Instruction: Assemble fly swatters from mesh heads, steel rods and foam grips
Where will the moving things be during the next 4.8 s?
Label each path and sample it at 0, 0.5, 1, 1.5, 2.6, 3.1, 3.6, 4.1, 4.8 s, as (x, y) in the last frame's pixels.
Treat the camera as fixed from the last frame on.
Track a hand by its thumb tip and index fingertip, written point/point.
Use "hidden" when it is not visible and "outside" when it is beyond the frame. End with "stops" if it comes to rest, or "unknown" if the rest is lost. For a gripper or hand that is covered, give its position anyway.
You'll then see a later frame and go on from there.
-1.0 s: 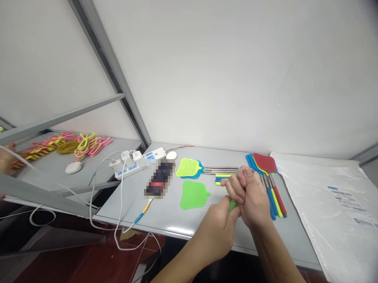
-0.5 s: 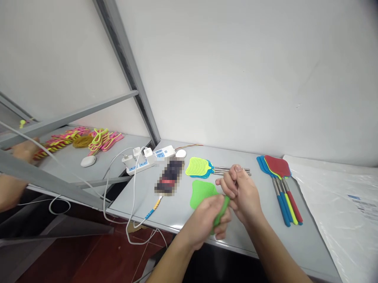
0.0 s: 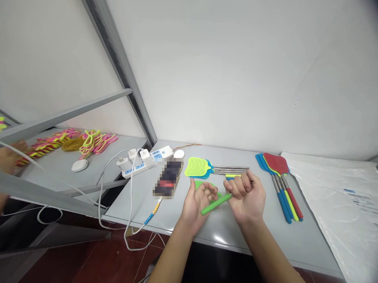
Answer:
green mesh swatter head: (201, 186) (201, 186) (201, 186) (207, 195) (262, 189) (268, 189) (269, 189) (268, 188) (274, 190)
steel rod with green foam grip: (221, 201) (218, 209) (198, 209) (184, 208) (232, 213) (234, 213) (232, 210) (232, 208) (236, 211)
left hand: (195, 178)/(211, 188) (187, 178)/(207, 190) (222, 201)/(225, 215) (182, 191)/(188, 207) (242, 214)/(242, 222) (244, 214)/(244, 223) (244, 209)/(243, 219) (242, 209)/(244, 217) (253, 206)/(251, 220)
right hand: (247, 172)/(251, 192) (253, 181)/(255, 206) (232, 174)/(231, 195) (220, 205)/(222, 195) (254, 196)/(256, 201) (258, 195)/(260, 210) (258, 195)/(259, 210) (257, 194)/(258, 210) (262, 196)/(262, 211)

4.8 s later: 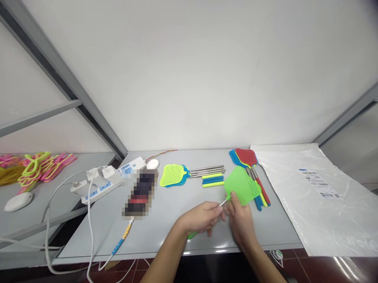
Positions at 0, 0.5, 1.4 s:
green mesh swatter head: (242, 186) (245, 188) (184, 168)
steel rod with green foam grip: (210, 215) (215, 217) (208, 205)
left hand: (224, 206)/(224, 221) (229, 210)/(222, 223) (199, 196)/(209, 193)
right hand: (232, 194)/(235, 208) (235, 196)/(239, 212) (208, 214)/(204, 202)

